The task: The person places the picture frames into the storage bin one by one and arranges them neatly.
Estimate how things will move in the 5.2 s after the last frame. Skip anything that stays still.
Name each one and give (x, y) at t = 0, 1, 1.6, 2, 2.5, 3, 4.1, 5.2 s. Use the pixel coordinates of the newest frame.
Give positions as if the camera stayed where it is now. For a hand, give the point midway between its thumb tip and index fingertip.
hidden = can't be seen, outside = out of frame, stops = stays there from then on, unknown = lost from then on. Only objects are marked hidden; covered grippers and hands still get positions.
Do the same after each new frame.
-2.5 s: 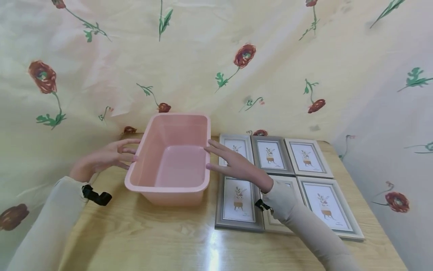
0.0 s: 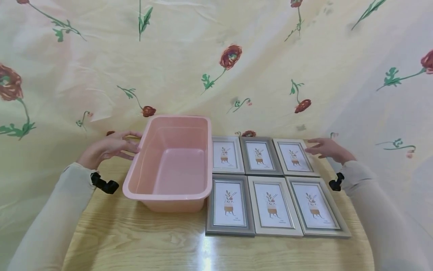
cream picture frame: (295, 157) (295, 157) (295, 157) (296, 155) (298, 151) (296, 148) (292, 132) (258, 115)
right hand: (315, 146) (313, 155) (312, 155) (314, 152) (316, 143) (314, 139) (315, 126) (286, 108)

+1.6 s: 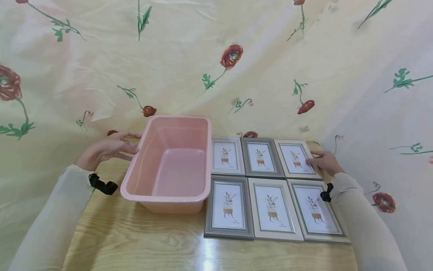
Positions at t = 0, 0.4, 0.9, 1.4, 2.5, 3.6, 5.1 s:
cream picture frame: (297, 160) (298, 158) (299, 154) (298, 151) (293, 134) (258, 115) (188, 106)
right hand: (316, 157) (318, 154) (320, 144) (318, 141) (318, 127) (288, 110) (218, 100)

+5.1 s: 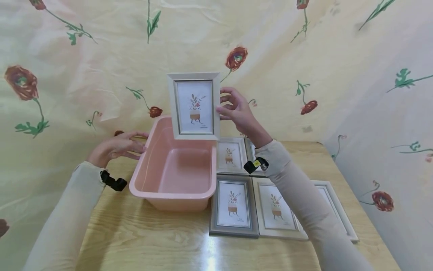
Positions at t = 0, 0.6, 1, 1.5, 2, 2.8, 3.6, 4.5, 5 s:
cream picture frame: (195, 106) (182, 114) (180, 121) (179, 129) (179, 128) (181, 135) (183, 137) (188, 137) (187, 138)
right hand: (223, 100) (207, 106) (203, 112) (196, 118) (195, 118) (198, 124) (196, 119) (208, 119) (208, 121)

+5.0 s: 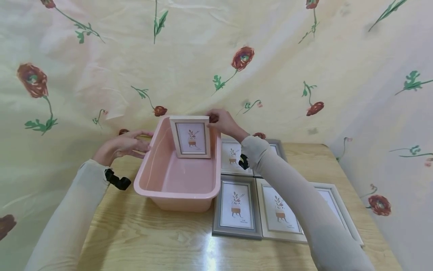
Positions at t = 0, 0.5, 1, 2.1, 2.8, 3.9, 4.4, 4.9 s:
right hand: (212, 121) (212, 121) (213, 118) (215, 117) (246, 126) (294, 149) (291, 152) (288, 153)

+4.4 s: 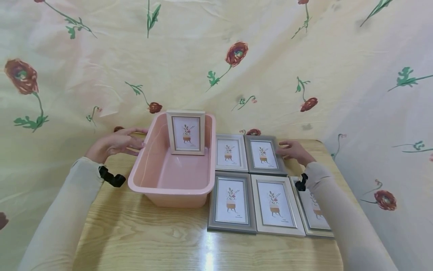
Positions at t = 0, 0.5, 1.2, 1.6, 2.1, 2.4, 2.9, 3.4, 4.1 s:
right hand: (285, 148) (283, 149) (282, 151) (282, 151) (283, 150) (283, 147) (283, 136) (282, 136) (288, 135)

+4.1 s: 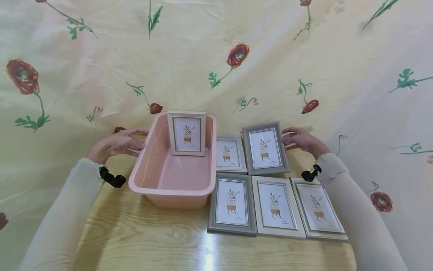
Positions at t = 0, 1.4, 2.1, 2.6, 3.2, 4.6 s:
gray picture frame: (265, 148) (267, 131) (253, 110) (234, 99) (202, 97) (187, 116)
right hand: (288, 136) (296, 124) (285, 104) (267, 92) (235, 89) (216, 108)

